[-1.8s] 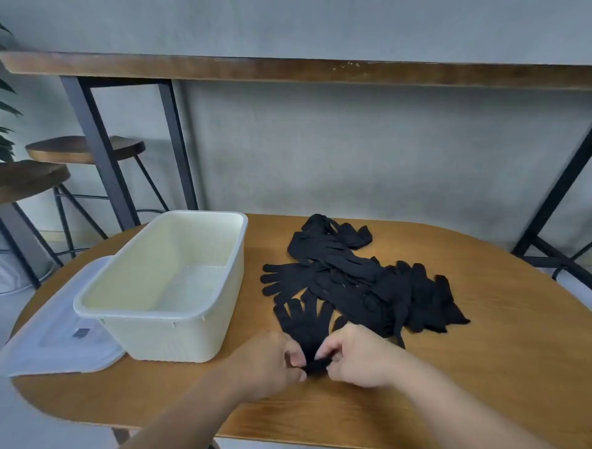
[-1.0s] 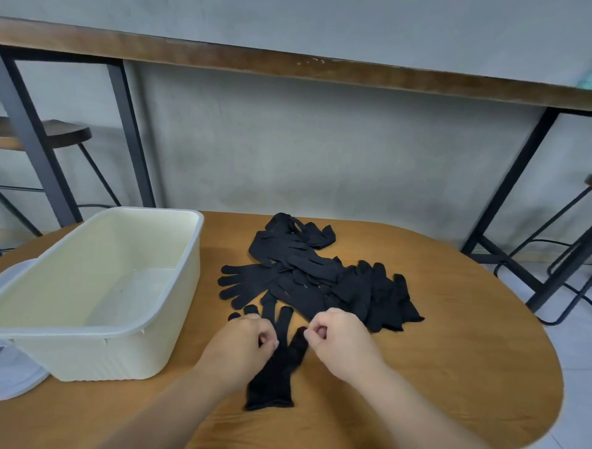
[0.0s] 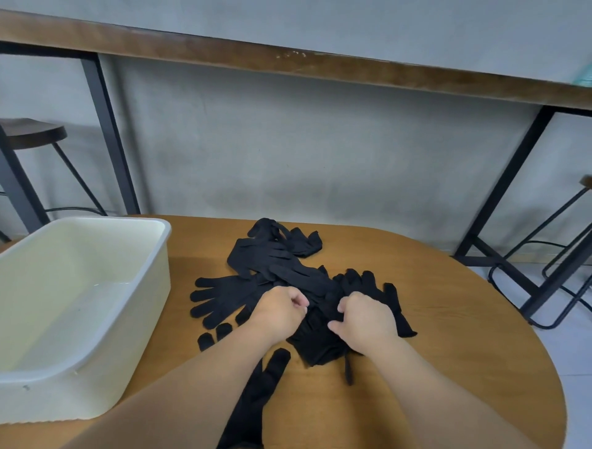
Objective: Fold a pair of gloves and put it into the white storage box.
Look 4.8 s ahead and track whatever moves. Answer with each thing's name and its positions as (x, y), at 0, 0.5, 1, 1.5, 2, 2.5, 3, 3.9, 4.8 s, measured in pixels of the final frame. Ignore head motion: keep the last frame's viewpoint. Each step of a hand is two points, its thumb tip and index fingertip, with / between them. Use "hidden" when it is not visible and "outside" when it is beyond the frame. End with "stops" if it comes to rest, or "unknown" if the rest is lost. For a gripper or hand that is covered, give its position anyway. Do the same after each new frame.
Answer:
black knit glove: (328, 304) (336, 314) (323, 285) (238, 301) (213, 309) (227, 298) (207, 387) (210, 409) (224, 417)
left hand: (304, 304)/(309, 304) (331, 295)/(333, 285) (320, 218)/(289, 232) (280, 223)/(268, 221) (248, 243)/(249, 242) (241, 242)/(239, 242) (221, 417)/(229, 404) (228, 436)/(229, 411) outside/(244, 424)
right hand: (330, 314)/(340, 308) (340, 285)/(334, 282) (337, 232)/(343, 243) (279, 227)/(271, 209) (265, 255)/(260, 231) (271, 240)/(268, 241) (247, 406)/(234, 385) (230, 436)/(235, 430) (280, 356)/(289, 351)

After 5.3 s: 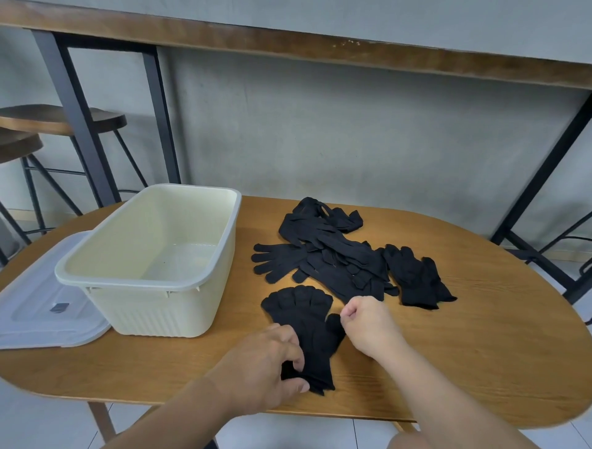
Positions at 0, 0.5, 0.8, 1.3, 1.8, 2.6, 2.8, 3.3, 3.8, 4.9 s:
black knit glove: (310, 341) (310, 341) (310, 341) (310, 341) (310, 341) (310, 341) (310, 341) (310, 341) (301, 325) (308, 319)
black knit glove: (307, 331) (303, 334) (305, 332) (305, 333) (306, 332) (310, 331) (308, 325) (303, 322) (302, 321) (306, 317)
left hand: (315, 382)/(309, 366) (276, 302)/(264, 284) (274, 296)/(272, 284) (283, 289)/(286, 282) (292, 289)/(289, 274) (310, 358)/(308, 323) (310, 358)/(306, 320) (286, 372)/(295, 331) (293, 362)/(299, 338) (299, 354)/(309, 336)
right hand: (353, 315)/(341, 319) (321, 289)/(322, 292) (334, 296)/(334, 300) (312, 283)/(313, 285) (312, 276)/(312, 270) (308, 276)/(313, 280) (317, 293)/(314, 299) (309, 349)/(311, 356) (307, 355)/(310, 358) (324, 348)/(315, 330)

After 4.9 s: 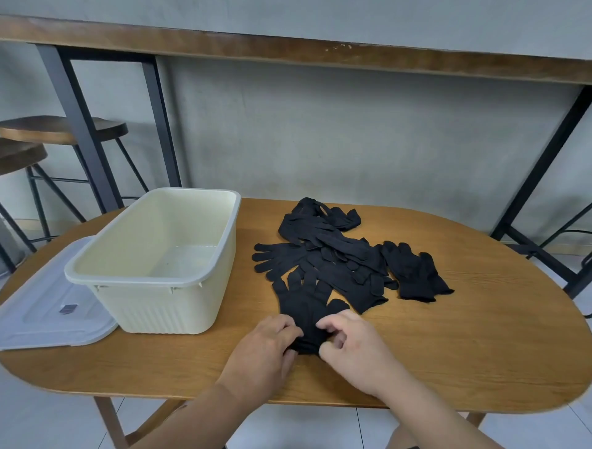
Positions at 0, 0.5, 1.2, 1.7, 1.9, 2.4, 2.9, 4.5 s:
black knit glove: (306, 311) (311, 313) (311, 328) (308, 324) (307, 322) (308, 327) (307, 319) (305, 316)
black knit glove: (306, 311) (311, 313) (310, 325) (308, 322) (306, 320) (307, 325) (307, 317) (306, 316)
left hand: (299, 347)/(309, 330) (300, 355)/(315, 337) (305, 334)/(313, 334) (304, 326)/(305, 326) (307, 323)/(311, 323) (306, 327)/(310, 320) (300, 311)/(300, 311) (310, 319)/(295, 311)
right hand: (324, 340)/(315, 324) (346, 323)/(341, 319) (321, 338)/(310, 336) (312, 323)/(323, 323) (313, 322)/(307, 324) (317, 337)/(308, 328) (313, 314)/(313, 315) (305, 318)/(312, 321)

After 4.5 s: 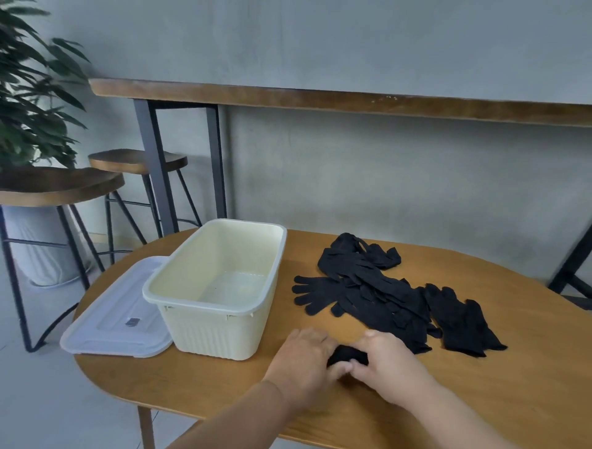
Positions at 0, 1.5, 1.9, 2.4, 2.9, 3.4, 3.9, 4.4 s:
black knit glove: (346, 356) (239, 273) (241, 266) (255, 265) stops
black knit glove: (346, 356) (239, 273) (241, 266) (255, 265) stops
black knit glove: (384, 319) (384, 319) (384, 319) (384, 319) (384, 319) (386, 295) (364, 268) (349, 344)
left hand: (350, 360)/(334, 349) (230, 260)/(230, 263) (225, 259)/(222, 260) (318, 205)/(305, 220) (395, 333)/(387, 332) (385, 286)/(389, 290) (357, 257)/(366, 254) (345, 347)/(350, 347)
right hand: (344, 358)/(350, 361) (249, 274)/(251, 272) (248, 258)/(248, 263) (322, 207)/(331, 223) (418, 346)/(407, 339) (397, 292)/(395, 293) (378, 265)/(375, 268) (371, 351)/(357, 352)

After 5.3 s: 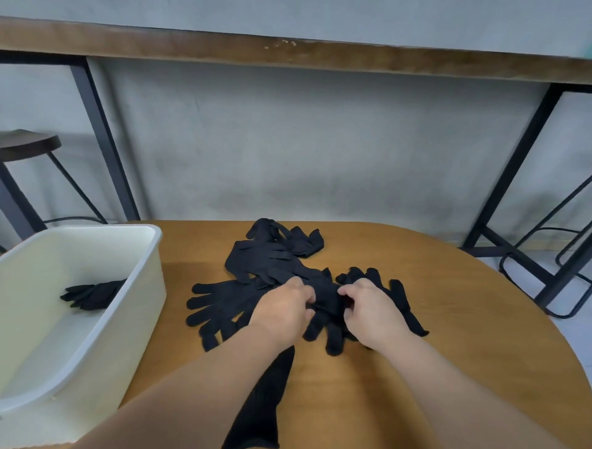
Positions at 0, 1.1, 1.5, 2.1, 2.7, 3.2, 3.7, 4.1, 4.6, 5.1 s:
black knit glove: (319, 287) (317, 251) (300, 267) (256, 273) (245, 366) (240, 381) (240, 398) (247, 402) stops
left hand: (314, 303)/(313, 296) (329, 216)/(329, 228) (299, 222)/(299, 231) (241, 253)/(253, 249) (240, 424)/(247, 389) (234, 437)/(242, 404) outside/(251, 446) (221, 355)/(212, 339) (200, 354)/(197, 364) (236, 338)/(222, 334)
right hand: (348, 305)/(338, 285) (329, 215)/(331, 223) (315, 222)/(313, 230) (266, 259)/(261, 261) (250, 409)/(245, 403) (235, 448)/(238, 422) outside/(240, 438) (239, 447)/outside (239, 446)/outside (237, 445)/outside

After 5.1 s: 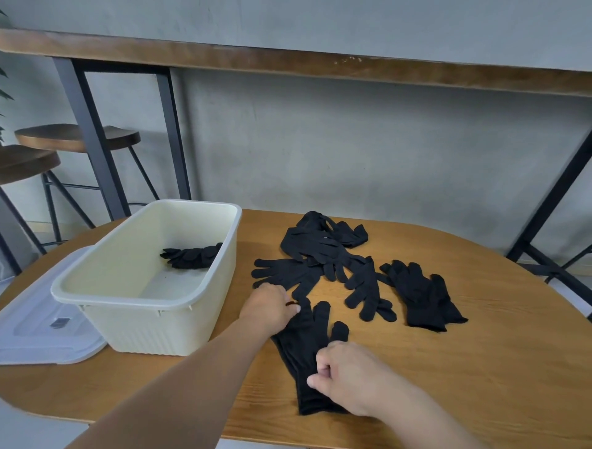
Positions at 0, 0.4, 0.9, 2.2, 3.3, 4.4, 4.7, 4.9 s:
black knit glove: (306, 351) (306, 351) (306, 353) (319, 355) (317, 354) (313, 354) (308, 350) (310, 356)
left hand: (296, 302)/(283, 299) (279, 300)/(270, 296) (302, 299)/(301, 299) (326, 371)/(311, 316) (326, 405)/(343, 400) (323, 408)/(338, 389) (312, 390)/(326, 382) (314, 385)/(321, 381)
right hand: (306, 374)/(324, 383) (305, 373)/(325, 383) (306, 375)/(324, 382) (346, 323)/(341, 322) (352, 329)/(350, 329) (341, 353)/(353, 364) (310, 401)/(312, 390) (321, 400)/(312, 381)

